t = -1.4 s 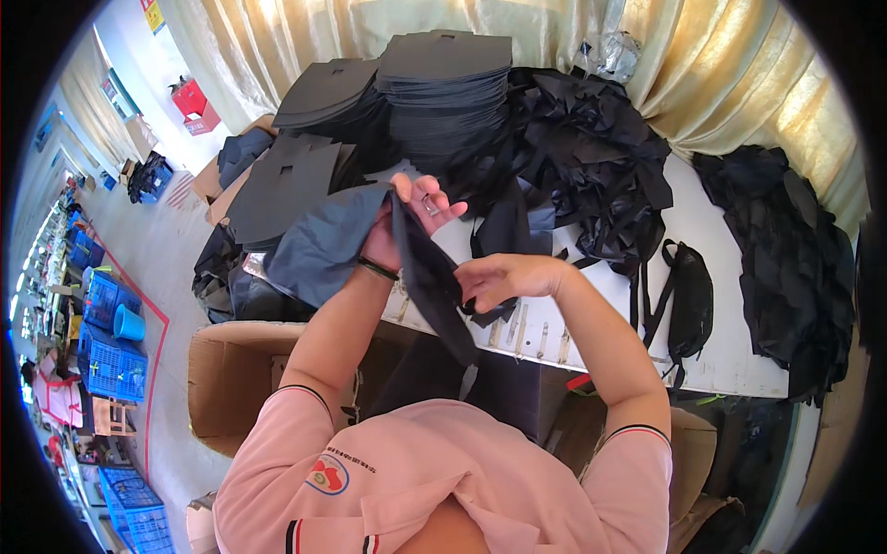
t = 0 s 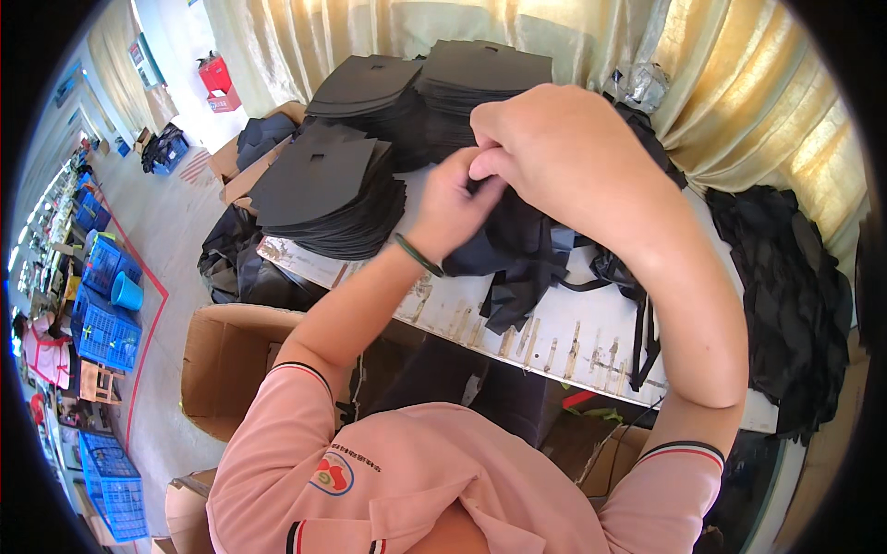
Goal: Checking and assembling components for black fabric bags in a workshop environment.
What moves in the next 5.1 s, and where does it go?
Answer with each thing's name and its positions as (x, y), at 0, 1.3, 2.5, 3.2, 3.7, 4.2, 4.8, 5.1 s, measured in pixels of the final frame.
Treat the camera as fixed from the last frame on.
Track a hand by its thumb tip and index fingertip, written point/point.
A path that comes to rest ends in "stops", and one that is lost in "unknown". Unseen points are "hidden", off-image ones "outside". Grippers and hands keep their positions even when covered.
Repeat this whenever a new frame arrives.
black fabric piece with strap: (492, 238) (490, 334) (486, 330) (488, 316) (482, 318) (489, 317) (467, 308) (470, 310)
left hand: (507, 191)/(502, 159) (405, 282)/(398, 271) (444, 288)/(450, 263) (412, 258)/(403, 255) (398, 260)/(398, 251) (477, 252)/(471, 239) (350, 202)/(336, 167) (333, 205)/(334, 180)
right hand: (507, 157)/(525, 145) (547, 232)/(553, 210) (535, 365)/(546, 322) (530, 361)/(548, 315) unknown

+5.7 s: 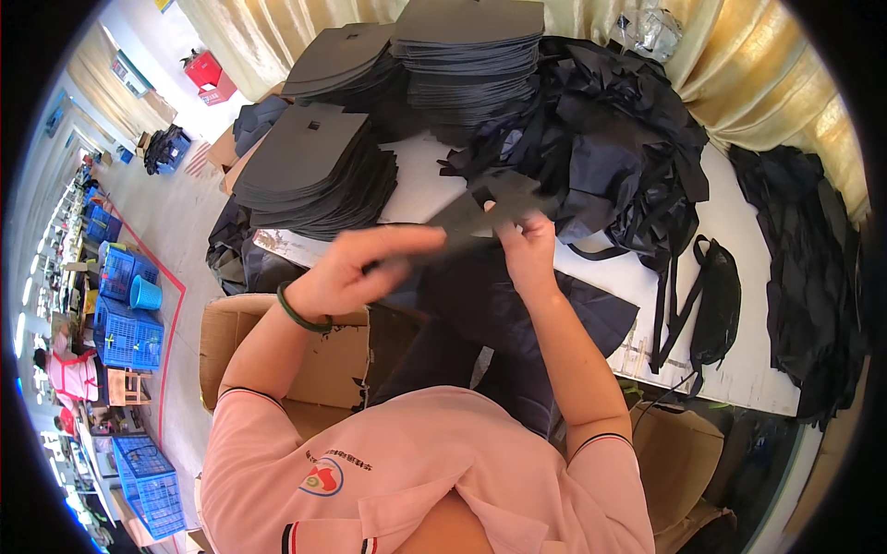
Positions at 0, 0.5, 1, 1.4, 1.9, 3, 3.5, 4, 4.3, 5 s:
black fabric piece with strap: (496, 302) (545, 315) (458, 285) (460, 295) (458, 300) (454, 308) stops
black fabric piece with strap: (600, 173) (600, 173) (600, 173) (600, 173) (600, 173) (600, 173) (621, 174) (509, 267) (500, 305) (387, 276)
dark grey slotted panel: (464, 222) (501, 284) (545, 309) (551, 314) (544, 316) (552, 318) (560, 321) stops
left hand: (400, 282)/(430, 245) (495, 247)/(491, 236) (335, 189)/(328, 193) (497, 245)/(503, 221) (541, 287)/(555, 277) (523, 349)/(553, 303) (508, 220)/(525, 216) (529, 209)/(543, 185) (491, 258)/(549, 205) (416, 256)/(478, 215)
right hand: (488, 214)/(491, 212) (515, 245)/(505, 257) (571, 281)/(571, 258) (575, 296)/(577, 259) (569, 300)/(574, 259) (570, 291)/(584, 263) (565, 204)/(576, 182) (431, 363)/(423, 354) (570, 237)/(548, 189) (471, 230)/(447, 209)

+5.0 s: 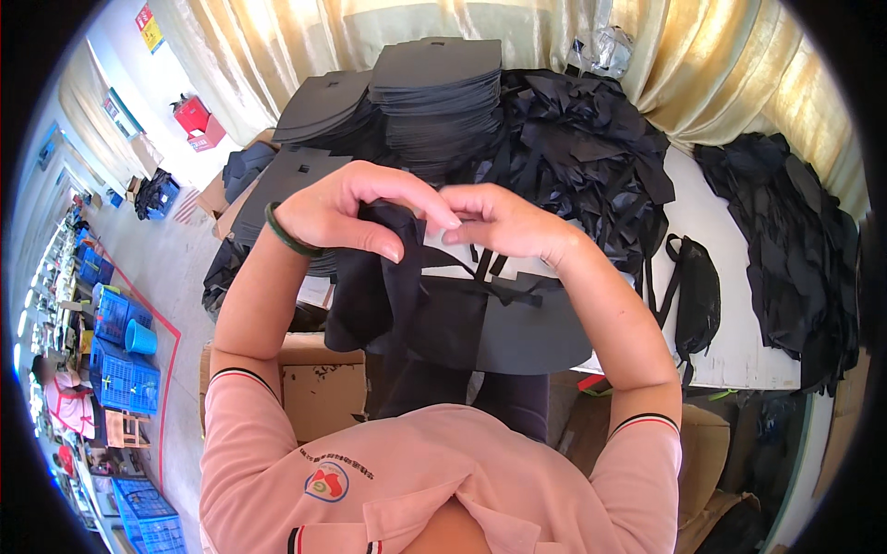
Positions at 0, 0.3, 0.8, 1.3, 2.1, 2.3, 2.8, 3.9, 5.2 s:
black fabric piece with strap: (377, 284) (381, 288) (403, 296) (408, 287) (464, 198) (473, 200) (440, 369) (471, 318) (450, 309)
left hand: (399, 267)/(446, 229) (392, 282)/(437, 236) (416, 258)/(458, 207) (417, 238)/(457, 213) (492, 212)/(483, 171) (442, 204)/(445, 190) (329, 316)/(327, 311) (386, 272)/(381, 259) (336, 260)/(342, 246)
right hand: (446, 249)/(424, 232) (425, 245)/(406, 237) (442, 228)/(407, 206) (467, 216)/(428, 190) (493, 167)/(482, 154) (535, 212)/(539, 197) (580, 406)/(576, 391) (530, 358)/(529, 315) (518, 360)/(519, 313)

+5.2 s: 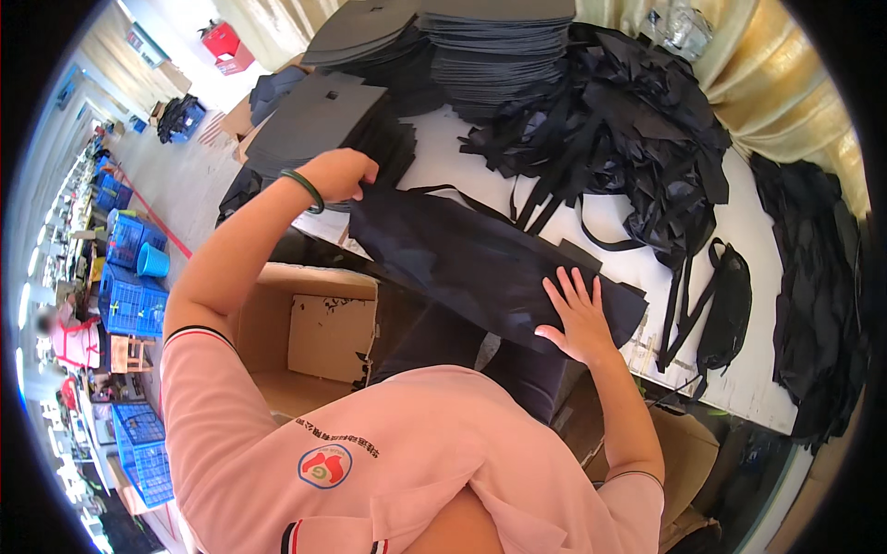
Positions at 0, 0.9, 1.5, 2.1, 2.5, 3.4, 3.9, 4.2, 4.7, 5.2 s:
black fabric piece with strap: (478, 266) (460, 266) (476, 270) (482, 272) (480, 270) (467, 266) (480, 264) (516, 267) (512, 278) (547, 315)
dark grey slotted panel: (316, 119) (316, 119) (316, 119) (316, 119) (316, 119) (319, 117) (435, 116) (469, 117) (479, 171) (502, 240)
left hand: (361, 195)/(369, 180) (364, 150)/(348, 127) (377, 239)/(373, 217) (375, 253)/(368, 246) (423, 212)/(415, 206) (338, 162)/(333, 134) (356, 156)/(368, 131) (403, 150)/(409, 132) (424, 195)/(437, 180) (466, 256)/(485, 224)
right hand: (539, 333)/(550, 283) (490, 235)/(488, 231) (563, 283)/(573, 267) (560, 311)/(566, 281) (536, 245)/(532, 206) (471, 225)/(468, 222) (474, 207)/(477, 205) (435, 269)/(434, 266) (524, 190)/(525, 192) (515, 211)/(515, 201)

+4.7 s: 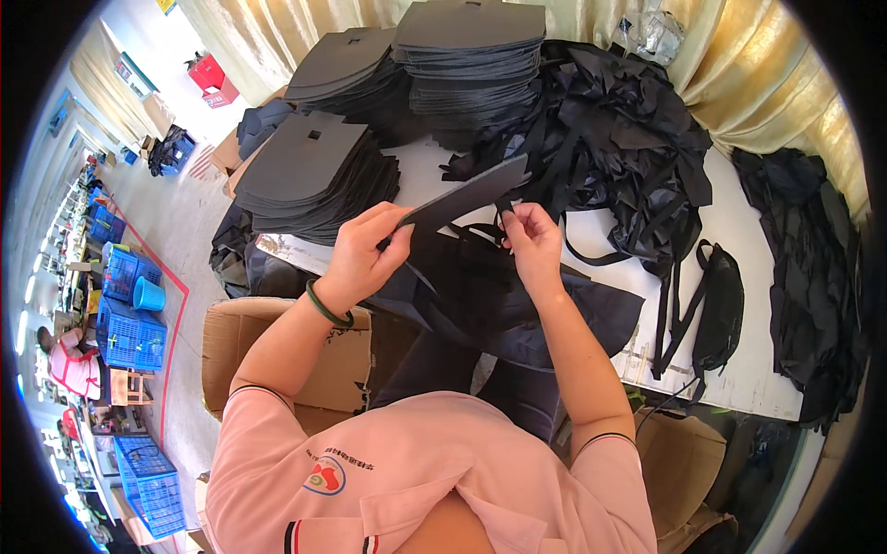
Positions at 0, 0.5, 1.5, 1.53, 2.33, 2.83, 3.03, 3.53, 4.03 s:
black fabric piece with strap: (499, 302) (536, 335) (459, 292) (458, 292) (464, 321) (467, 338) (462, 346) stops
dark grey slotted panel: (457, 202) (486, 266) (557, 312) (557, 312) (549, 340) (551, 334) (552, 339) (552, 361) (554, 348)
left hand: (407, 230)/(417, 215) (452, 285)/(467, 253) (296, 226)/(296, 234) (287, 224)/(287, 231) (532, 303)/(552, 305) (537, 291)/(536, 305) (541, 321)/(538, 316) (539, 316)/(546, 314) (542, 329)/(561, 310)
right hand: (504, 215)/(505, 217) (497, 237)/(496, 227) (579, 281)/(570, 257) (579, 283)/(570, 259) (592, 303)/(576, 270) (598, 305)/(568, 272) (589, 305)/(568, 273) (589, 305)/(570, 283) (587, 307)/(577, 282)

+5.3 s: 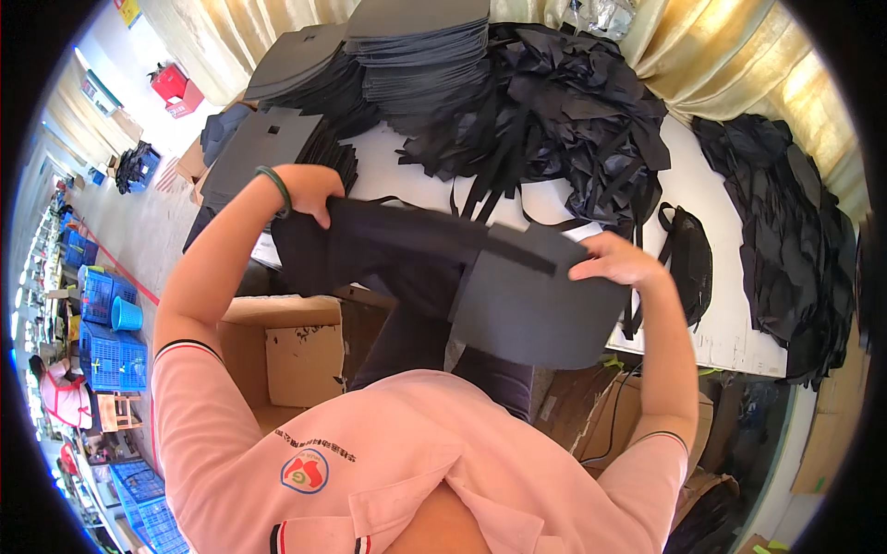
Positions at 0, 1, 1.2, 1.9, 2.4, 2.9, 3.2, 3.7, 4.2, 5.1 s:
black fabric piece with strap: (402, 256) (416, 258) (415, 256) (416, 242) stops
dark grey slotted panel: (534, 299) (524, 292) (529, 290) (511, 285) (519, 285) (525, 287) (529, 286) (528, 287) stops
left hand: (323, 231)/(327, 210) (339, 207)/(339, 208) (336, 195)/(335, 196) (481, 313)/(495, 264) (486, 308)/(494, 262) (512, 305)/(519, 266) (512, 302)/(518, 266) unknown
right hand: (572, 280)/(565, 270) (551, 278)/(550, 257) (558, 268)/(551, 250) (536, 265)/(542, 241) (538, 261)/(534, 231) (531, 255)/(535, 232) (523, 247)/(531, 240) (522, 250)/(523, 238) (528, 259)/(528, 237) (527, 264)/(524, 248)

